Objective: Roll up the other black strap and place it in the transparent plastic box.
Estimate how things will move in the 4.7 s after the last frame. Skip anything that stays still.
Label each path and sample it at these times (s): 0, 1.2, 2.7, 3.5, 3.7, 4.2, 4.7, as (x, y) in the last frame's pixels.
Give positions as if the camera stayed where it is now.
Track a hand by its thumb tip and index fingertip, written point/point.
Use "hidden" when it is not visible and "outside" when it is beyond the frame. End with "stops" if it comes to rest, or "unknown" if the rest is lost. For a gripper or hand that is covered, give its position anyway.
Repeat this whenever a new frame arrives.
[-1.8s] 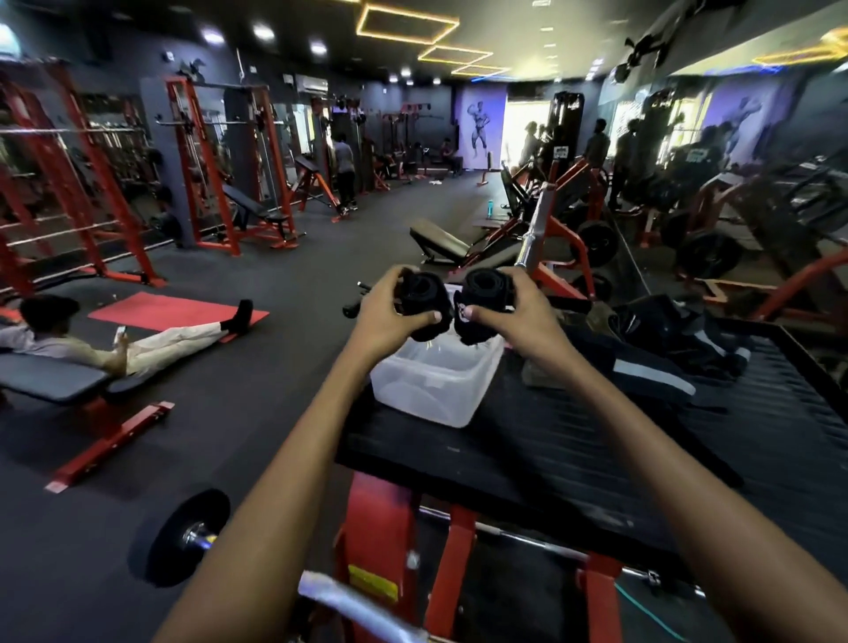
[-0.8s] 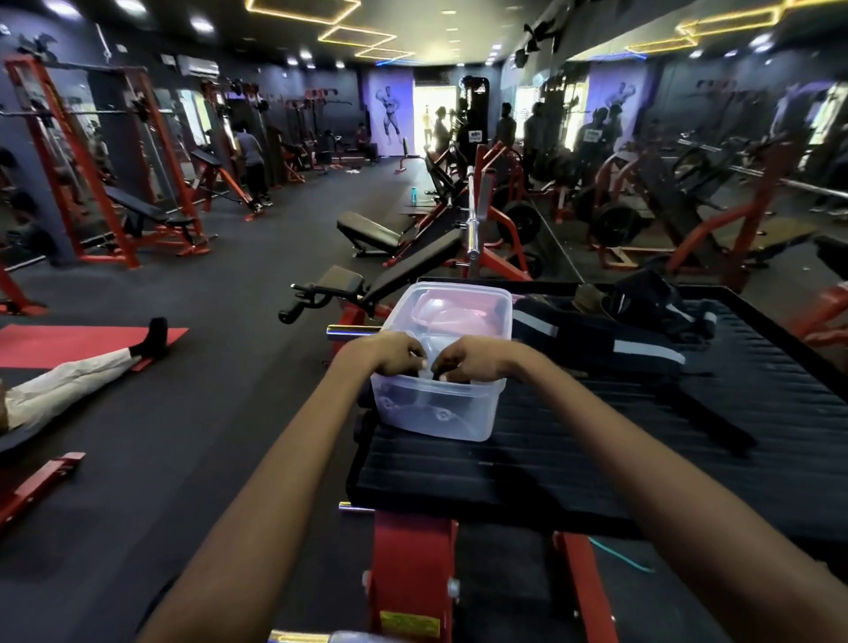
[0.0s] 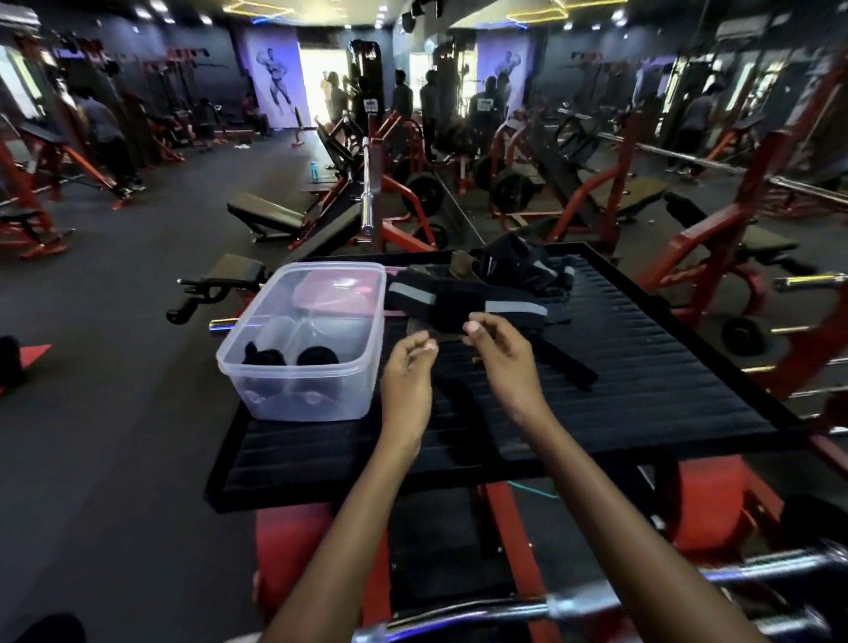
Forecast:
black strap with grey stripe: (461, 305) (445, 316) (502, 394) (506, 412) stops
black strap with grey stripe: (543, 270) (543, 270) (543, 270) (527, 256) (544, 258) (583, 273) (595, 310)
left hand: (433, 345)/(436, 333) (464, 383)/(438, 371) (458, 354)/(425, 372) (483, 353)/(468, 335) (482, 352)/(467, 334) (486, 349)/(474, 340) (535, 355)/(532, 331)
right hand: (470, 325)/(465, 318) (476, 319)/(483, 306) (532, 353)/(528, 345) (551, 268)/(567, 262) (563, 276)/(572, 279) (591, 306)/(592, 305) (572, 322)/(575, 321)

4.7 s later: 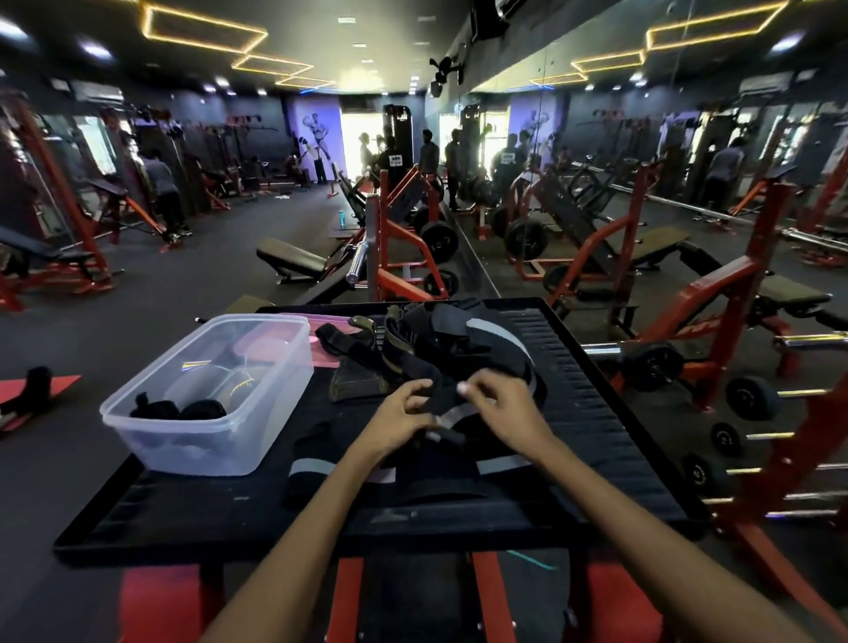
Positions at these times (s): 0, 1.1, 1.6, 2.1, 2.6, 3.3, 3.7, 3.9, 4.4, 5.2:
black strap with grey stripe: (431, 473) (431, 473) (431, 473) (431, 473) (418, 472) (400, 457) (371, 471) (358, 448) (401, 489) (399, 502)
black strap with grey stripe: (493, 371) (480, 408) (419, 411) stops
left hand: (432, 416)/(436, 389) (430, 401)/(419, 385) (349, 419)/(350, 395) (306, 445)/(288, 437) (329, 461)/(296, 453) (334, 423)/(304, 442) (334, 412)/(332, 406) (315, 436)/(298, 406) (338, 440)/(341, 412) (342, 407)/(338, 391)
right hand: (469, 383)/(474, 382) (548, 387)/(526, 358) (451, 406)/(442, 380) (388, 443)/(389, 436) (455, 495)/(462, 474) (464, 466)/(432, 450) (393, 545)/(375, 515) (332, 518)/(345, 498) (352, 424)/(354, 406) (360, 395)/(359, 385)

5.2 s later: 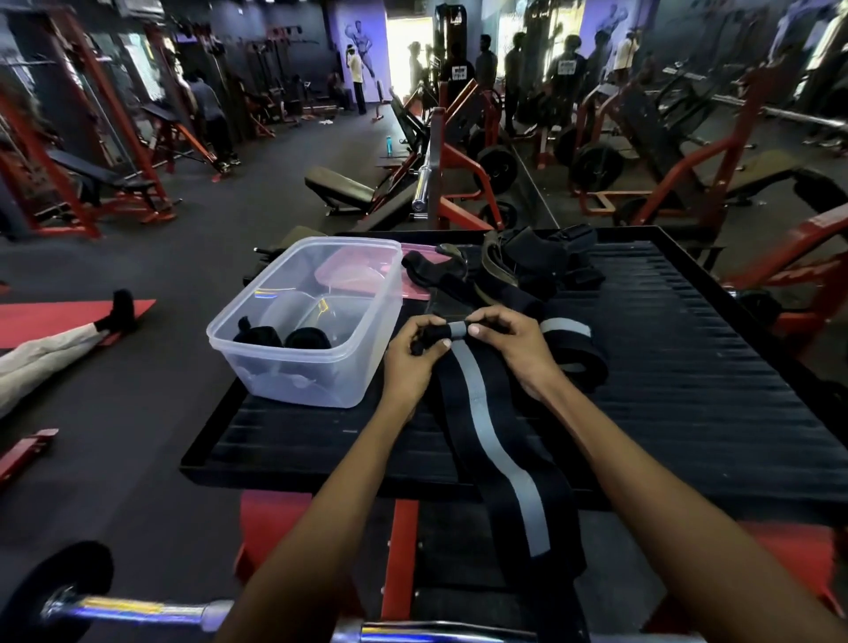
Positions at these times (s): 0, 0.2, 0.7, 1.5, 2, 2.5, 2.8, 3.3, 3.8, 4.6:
black strap with grey stripe: (493, 444) (492, 434) (491, 421) (487, 418) (481, 408) (473, 393) (472, 387) (475, 375) (475, 369) (474, 355)

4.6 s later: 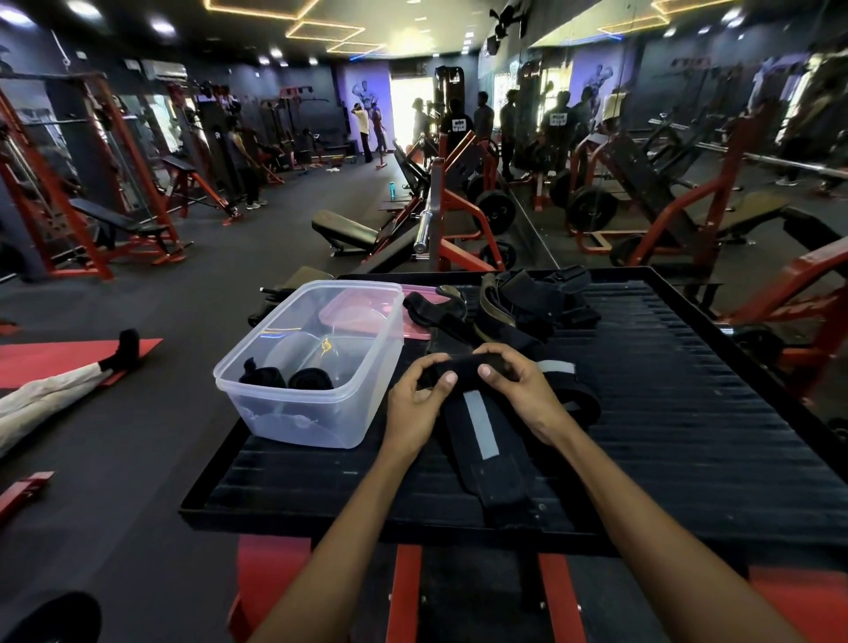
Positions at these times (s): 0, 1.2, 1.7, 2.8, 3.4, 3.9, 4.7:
black strap with grey stripe: (472, 395) (456, 391) (449, 390) (452, 392) (453, 384) (421, 425) (397, 425)
left hand: (452, 377)/(448, 360) (444, 387)/(436, 367) (428, 378)/(436, 370) (441, 389)/(446, 369) (454, 393)/(446, 372) (398, 471)/(380, 454) (391, 481)/(373, 469)
right hand: (477, 368)/(472, 357) (468, 374)/(468, 364) (464, 382)/(460, 370) (461, 379)/(462, 369) (459, 384)/(469, 357) (414, 444)/(420, 393) (398, 454)/(406, 411)

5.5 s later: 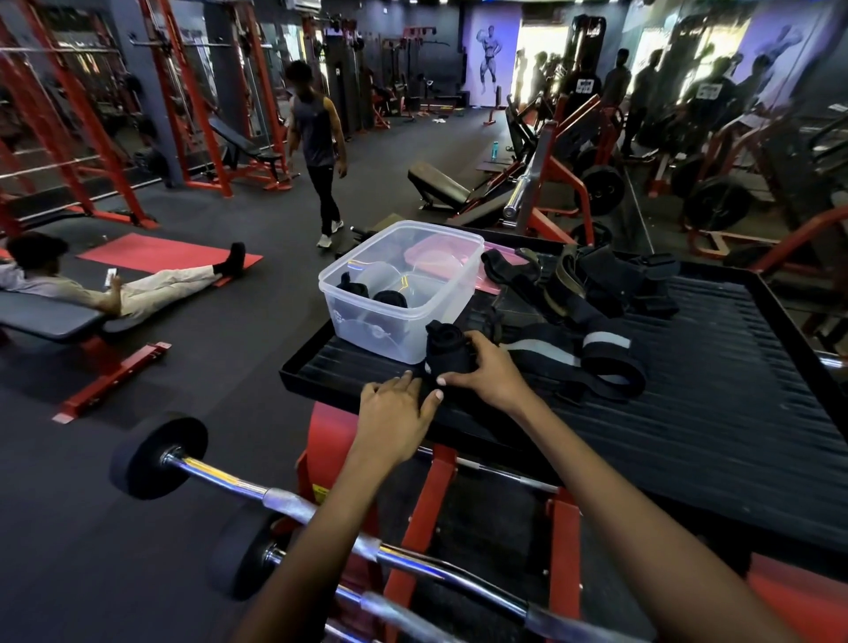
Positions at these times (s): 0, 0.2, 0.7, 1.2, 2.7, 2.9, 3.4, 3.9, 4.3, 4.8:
black strap with grey stripe: (448, 354) (455, 355) (484, 344) (452, 357) stops
black strap with grey stripe: (588, 359) (588, 359) (588, 359) (588, 366) (596, 447) (593, 443) (587, 446) (586, 444) (582, 442) (575, 437)
left hand: (436, 388)/(420, 374) (435, 389)/(418, 372) (497, 351)/(503, 333) (559, 337)/(536, 350) (575, 353)/(565, 318) (567, 346)/(562, 310) (567, 334)/(570, 330) (567, 342)/(569, 328) stops
right hand: (436, 381)/(452, 345) (442, 387)/(460, 349) (532, 338)/(552, 295) (627, 332)/(633, 326) (589, 346)/(607, 329) (594, 326)/(614, 317) (590, 337)/(595, 327) (579, 340)/(585, 329) (584, 334)/(591, 320) (585, 325)/(587, 325)

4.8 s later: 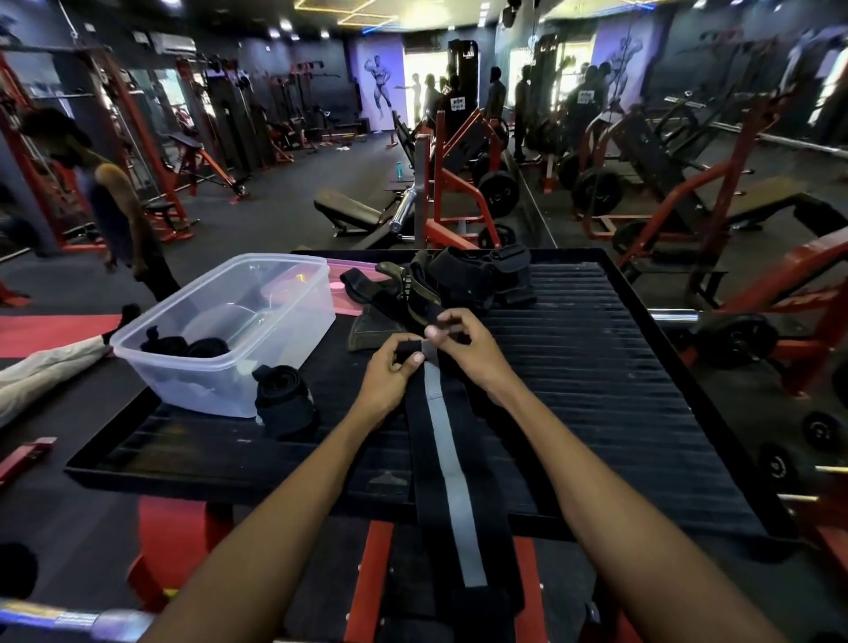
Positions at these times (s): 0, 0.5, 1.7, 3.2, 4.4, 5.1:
black strap with grey stripe: (448, 453) (440, 443) (433, 414) (447, 387) (443, 377) (429, 338)
left hand: (421, 353)/(422, 342) (419, 349)/(417, 338) (414, 340)/(414, 338) (422, 340)/(425, 333) (415, 342)/(424, 335) (401, 337)/(408, 328)
right hand: (428, 334)/(434, 333) (431, 338)/(432, 337) (433, 342)/(435, 334) (444, 336)/(444, 327) (437, 339)/(440, 333) (463, 355)/(437, 311)

